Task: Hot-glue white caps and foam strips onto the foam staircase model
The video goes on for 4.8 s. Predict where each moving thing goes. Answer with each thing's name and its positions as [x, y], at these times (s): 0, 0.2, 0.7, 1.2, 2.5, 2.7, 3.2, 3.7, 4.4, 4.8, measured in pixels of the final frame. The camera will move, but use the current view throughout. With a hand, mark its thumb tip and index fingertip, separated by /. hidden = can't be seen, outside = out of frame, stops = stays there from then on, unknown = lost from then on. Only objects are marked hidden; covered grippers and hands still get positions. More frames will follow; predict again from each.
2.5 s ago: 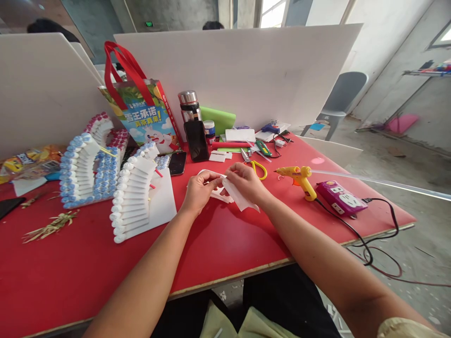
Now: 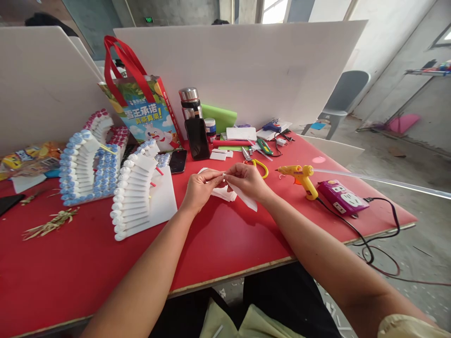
right hand: [224, 176]/[227, 178] [224, 175]/[229, 178] [228, 165]/[230, 175] [227, 175]/[231, 178] [225, 178]/[227, 182] [225, 176]/[228, 179] [229, 166]/[227, 178] [227, 170]/[224, 181] [222, 180]/[223, 182] [223, 177]/[225, 181]

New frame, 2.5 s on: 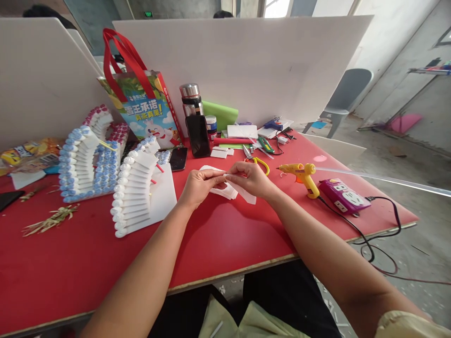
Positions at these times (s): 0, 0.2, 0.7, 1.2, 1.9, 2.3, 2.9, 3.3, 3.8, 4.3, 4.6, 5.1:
thin white paper piece: [242, 192] [242, 192] [242, 187] [242, 187] [236, 191] [235, 191] [235, 193] [237, 192] [237, 187] [223, 173] stops
right hand: [226, 176]/[228, 180] [226, 174]/[229, 177] [230, 164]/[228, 176] [229, 168]/[225, 179] [223, 178]/[224, 180] [224, 175]/[226, 179] [228, 176]/[227, 179] [226, 172]/[228, 179] [226, 168]/[223, 176] [221, 171]/[227, 174] [224, 173]/[227, 176] [224, 176]/[225, 180]

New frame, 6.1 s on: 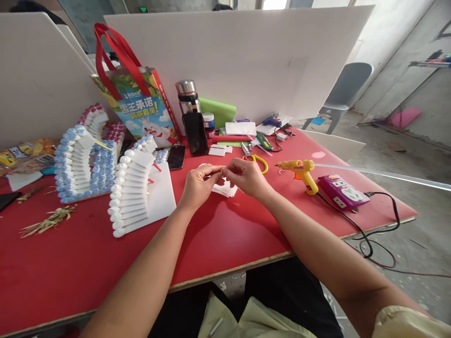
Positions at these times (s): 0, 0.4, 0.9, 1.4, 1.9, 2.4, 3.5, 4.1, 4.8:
thin white paper piece: [223, 170] [222, 168] [224, 171] [226, 171] [231, 174] [235, 178] [227, 171] [225, 175] [231, 177]
left hand: [225, 173]/[227, 169] [224, 169]/[225, 167] [226, 173]/[227, 170] [228, 172]/[227, 172] [228, 172]/[223, 174] [222, 171]/[218, 172] [226, 170]/[220, 171] [226, 180]/[225, 173] [223, 174]/[224, 169]
right hand: [223, 172]/[228, 177] [226, 172]/[230, 177] [226, 174]/[228, 178] [227, 173]/[231, 176] [226, 175]/[229, 177] [231, 157]/[226, 168] [224, 172]/[227, 177] [224, 178]/[226, 181] [224, 169]/[231, 177]

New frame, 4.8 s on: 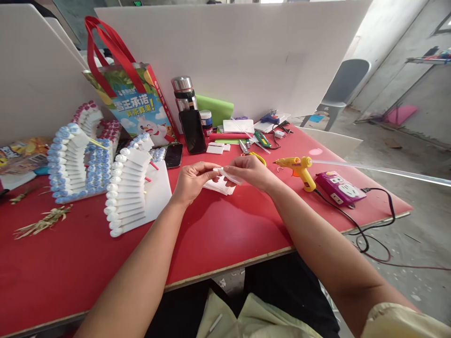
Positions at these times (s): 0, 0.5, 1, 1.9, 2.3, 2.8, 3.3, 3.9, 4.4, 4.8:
thin white paper piece: [228, 175] [222, 169] [222, 167] [220, 174] [222, 170] [222, 169] [224, 172] [231, 172] [226, 169] [223, 168]
right hand: [222, 167]/[229, 175] [223, 169]/[222, 159] [229, 168]/[223, 167] [220, 177]/[222, 186] [224, 171]/[223, 176] [223, 171]/[221, 174] [223, 174]/[222, 178] [226, 155]/[225, 168] [220, 169]/[228, 170] [224, 169]/[228, 173]

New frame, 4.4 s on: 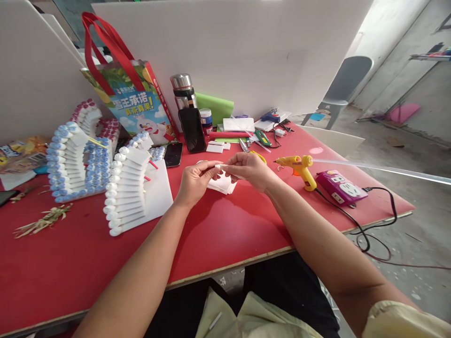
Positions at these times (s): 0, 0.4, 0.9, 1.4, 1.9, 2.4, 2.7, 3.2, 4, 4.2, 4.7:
left hand: [221, 167]/[224, 163] [222, 166]/[220, 162] [225, 173]/[223, 166] [225, 170]/[220, 169] [224, 170]/[215, 169] [224, 173]/[222, 170] [229, 178]/[219, 176] [227, 171]/[229, 168] [219, 170]/[222, 168] [219, 168]/[222, 168] [225, 172]/[225, 173]
right hand: [220, 168]/[228, 169] [223, 168]/[228, 172] [223, 172]/[227, 176] [222, 172]/[223, 174] [225, 170]/[224, 172] [223, 174]/[224, 176] [224, 175]/[225, 178] [223, 170]/[226, 173] [228, 164]/[233, 168] [232, 151]/[236, 160] [224, 170]/[226, 176]

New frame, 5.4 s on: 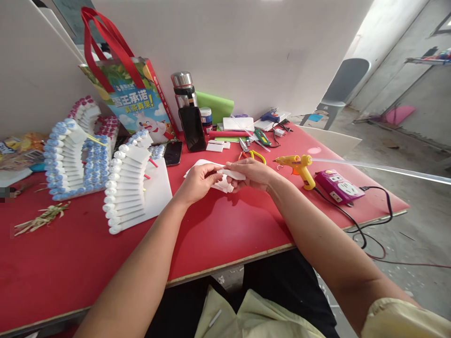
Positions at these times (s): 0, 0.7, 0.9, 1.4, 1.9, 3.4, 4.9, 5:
thin white paper piece: [232, 175] [227, 167] [228, 166] [227, 165] [226, 166] [228, 169] [222, 167] [223, 168]
left hand: [227, 174]/[229, 172] [226, 169]/[226, 170] [227, 168]/[225, 168] [224, 167]/[224, 167] [224, 168]/[224, 168] [223, 168]/[222, 164] stops
right hand: [225, 163]/[224, 174] [223, 169]/[228, 172] [224, 168]/[230, 173] [226, 168]/[224, 168] [223, 168]/[224, 170] [225, 154]/[224, 167] [224, 169]/[223, 172] [224, 170]/[223, 173]

